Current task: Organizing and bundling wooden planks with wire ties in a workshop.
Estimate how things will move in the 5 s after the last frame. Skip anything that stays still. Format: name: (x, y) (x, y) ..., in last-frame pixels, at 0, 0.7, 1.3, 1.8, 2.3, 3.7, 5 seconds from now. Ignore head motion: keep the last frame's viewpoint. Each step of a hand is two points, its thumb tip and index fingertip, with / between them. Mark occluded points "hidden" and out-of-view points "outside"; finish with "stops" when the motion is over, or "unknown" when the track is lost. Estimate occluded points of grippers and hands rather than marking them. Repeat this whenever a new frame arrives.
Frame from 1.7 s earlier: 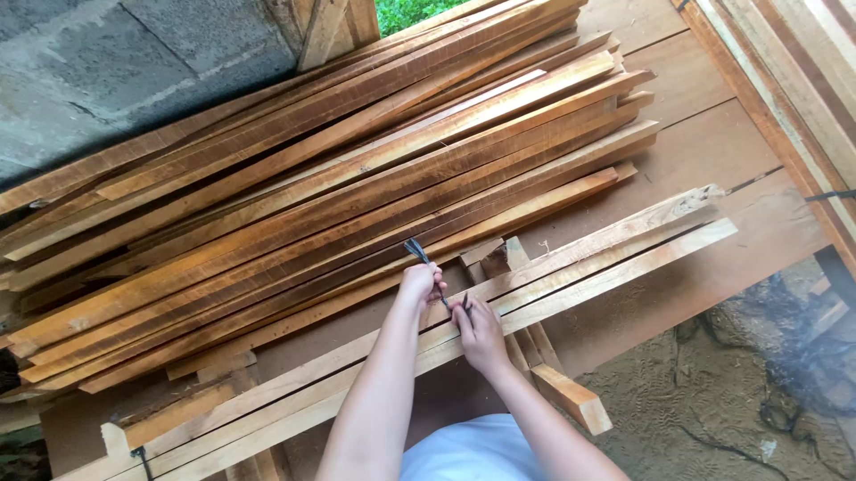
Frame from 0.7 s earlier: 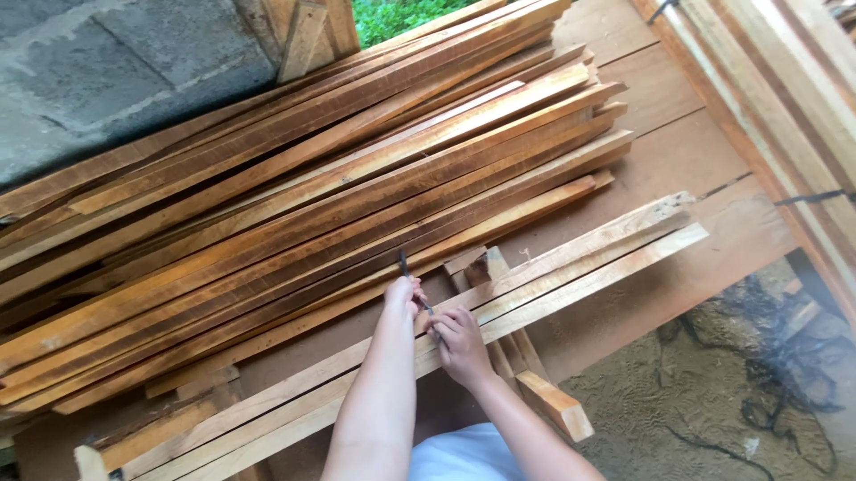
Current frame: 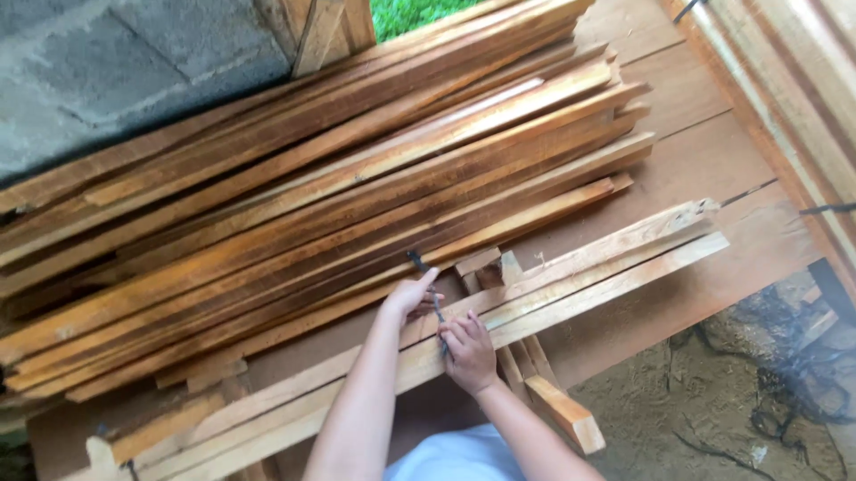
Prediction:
black tie strap: (439, 314) (439, 308) (440, 310) (441, 309) (441, 310) (441, 310) (433, 285)
left hand: (436, 271)/(435, 290) (434, 287)/(442, 297) stops
right hand: (438, 336)/(441, 337) (440, 336)/(441, 336) (429, 334)/(455, 311) (447, 321)/(451, 310) (439, 341)/(440, 325) (452, 319)/(454, 321) (436, 306)/(444, 297)

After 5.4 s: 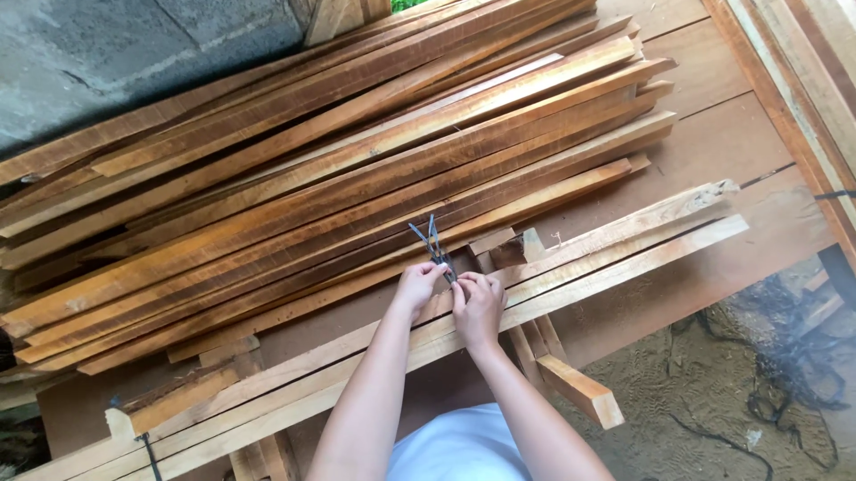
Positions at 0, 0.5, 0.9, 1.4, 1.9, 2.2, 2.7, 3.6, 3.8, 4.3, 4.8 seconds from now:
left hand: (449, 265)/(449, 274) (433, 264)/(437, 265) (432, 262)/(438, 266) (432, 266)/(435, 269) (448, 266)/(452, 257) (443, 290)/(445, 279) (452, 289)/(452, 275) (460, 268)/(461, 263) (431, 247)/(451, 260) (411, 247)/(421, 255) (450, 253)/(452, 272)
right hand: (451, 282)/(454, 283) (453, 290)/(453, 289) (448, 278)/(452, 278) (441, 269)/(449, 270) (444, 277)/(444, 286) (440, 272)/(441, 287) (440, 273)/(444, 282) (448, 284)/(443, 281) (454, 283)/(456, 271) (452, 285)/(448, 287) (448, 261)/(447, 255)

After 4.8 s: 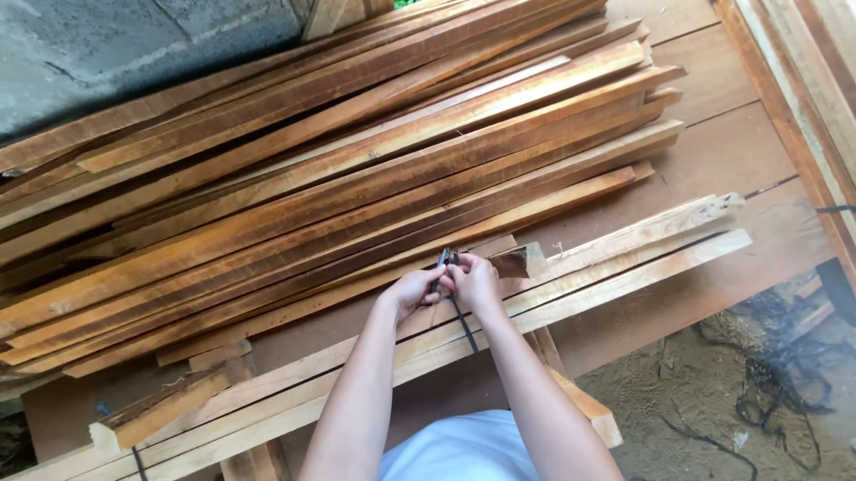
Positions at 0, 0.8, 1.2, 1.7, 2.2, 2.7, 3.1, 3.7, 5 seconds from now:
black tie strap: (449, 283) (442, 301) (443, 293) (451, 287) (449, 290) (451, 292) (458, 294) stops
left hand: (447, 265)/(450, 284) (414, 251)/(424, 261) (402, 257)/(418, 276) (464, 266)/(466, 253) (439, 300)/(439, 291) (448, 294)/(447, 286) (450, 292)/(450, 287) (451, 297)/(452, 291) (452, 298)/(451, 294)
right hand: (445, 272)/(443, 266) (449, 319)/(447, 325) (440, 291)/(452, 283) (445, 286)/(445, 296) (445, 290)/(449, 290) (442, 290)/(454, 284) (456, 293)/(449, 293) (457, 300)/(454, 308) (460, 302)/(467, 309)

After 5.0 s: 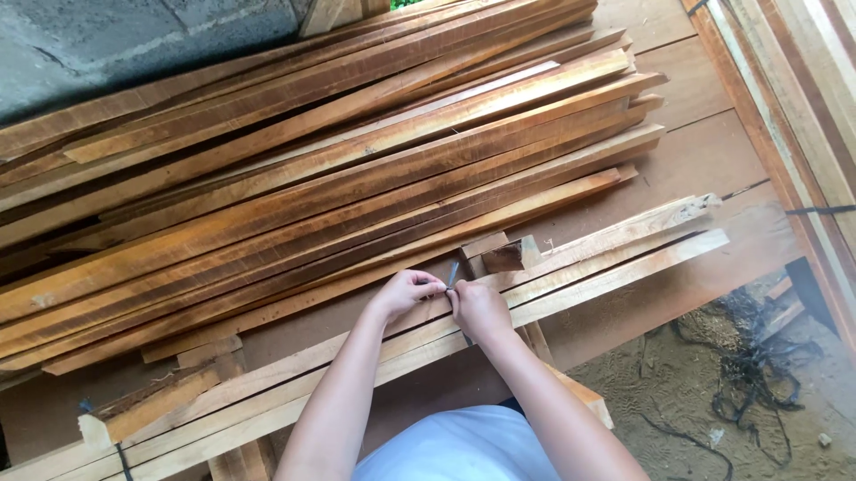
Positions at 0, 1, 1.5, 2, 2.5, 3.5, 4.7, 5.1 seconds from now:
bundle of wooden planks: (324, 367) (324, 367) (336, 379) (338, 386) (349, 426) (345, 435) (358, 436) (349, 435)
black tie strap: (452, 290) (452, 294) (510, 350) stops
left hand: (446, 291)/(445, 287) (423, 281)/(425, 275) (348, 332)/(340, 346) (359, 343)/(344, 363) (370, 391)/(344, 372) (369, 384)/(357, 391) (386, 410)/(363, 400) (365, 451)/(335, 401)
right hand: (455, 294)/(461, 301) (457, 292)/(465, 308) (375, 331)/(401, 312) (368, 356)/(410, 331) (400, 393)/(421, 346) (413, 385)/(437, 366) (422, 403)/(436, 367) (414, 398)/(436, 371)

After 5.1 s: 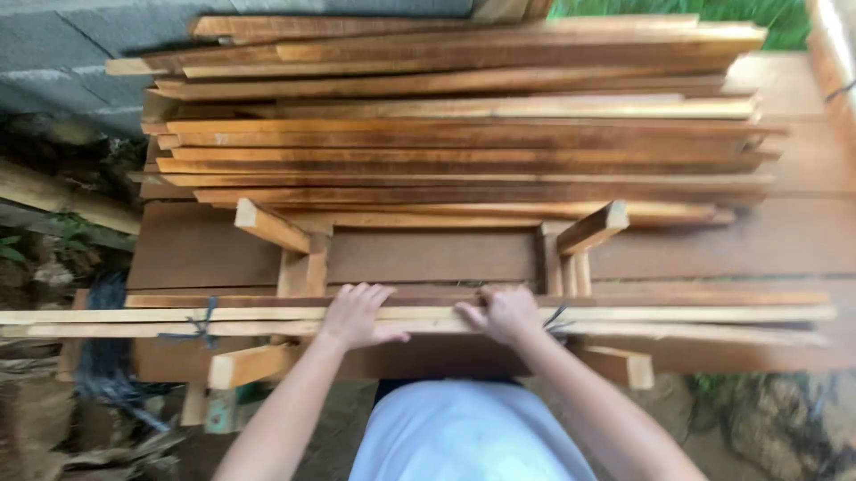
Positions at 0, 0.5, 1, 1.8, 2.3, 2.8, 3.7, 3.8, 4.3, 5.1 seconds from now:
bundle of wooden planks: (399, 317) (396, 316) (389, 308) (373, 320) (364, 313) (348, 314) (348, 312) (360, 313) (392, 321) (394, 316)
left hand: (404, 337)/(395, 290) (407, 334)/(390, 297) (408, 330)/(393, 289) (312, 304)/(338, 298) (267, 398)/(272, 393) (194, 319)/(221, 310) (137, 306)/(113, 306) (173, 280)/(175, 250) (505, 345)/(484, 306) (448, 330)/(450, 334)
right hand: (461, 311)/(484, 304) (466, 308)/(483, 300) (469, 339)/(466, 289) (324, 316)/(355, 311) (334, 305)/(341, 292) (198, 309)/(218, 307) (310, 291)/(308, 283) (380, 303)/(376, 300) (557, 323)/(513, 323) (509, 332)/(497, 345)

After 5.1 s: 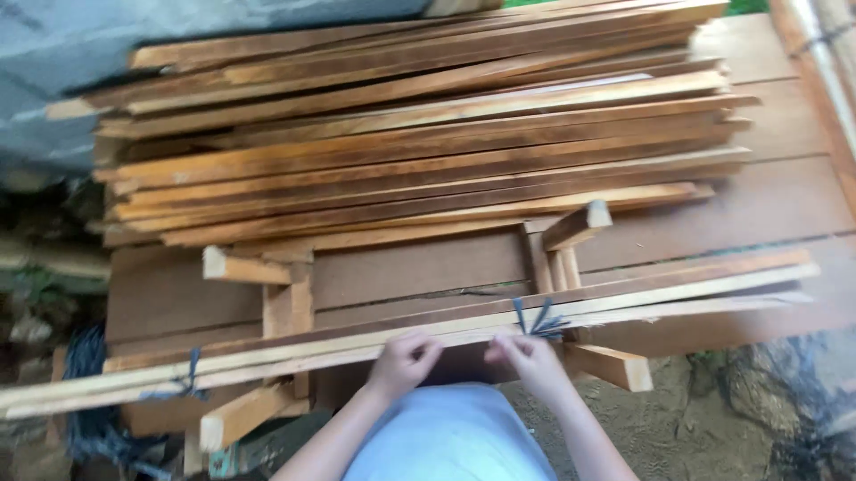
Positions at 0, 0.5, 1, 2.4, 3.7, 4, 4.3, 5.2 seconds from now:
bundle of wooden planks: (381, 341) (356, 349) (343, 309) (369, 309) (362, 308) (346, 308) (345, 317) (339, 301)
left hand: (438, 348)/(442, 351) (333, 345)/(363, 347) (339, 305)/(350, 312) (473, 328)/(473, 265) (379, 356)/(388, 363) (295, 303)/(321, 316) (303, 323)/(326, 334) (138, 326)/(184, 341)
right hand: (501, 340)/(491, 354) (397, 315)/(423, 307) (374, 295)/(389, 279) (544, 284)/(521, 284) (500, 309)/(472, 336) (359, 288)/(376, 271) (339, 313)/(373, 302) (183, 333)/(195, 294)

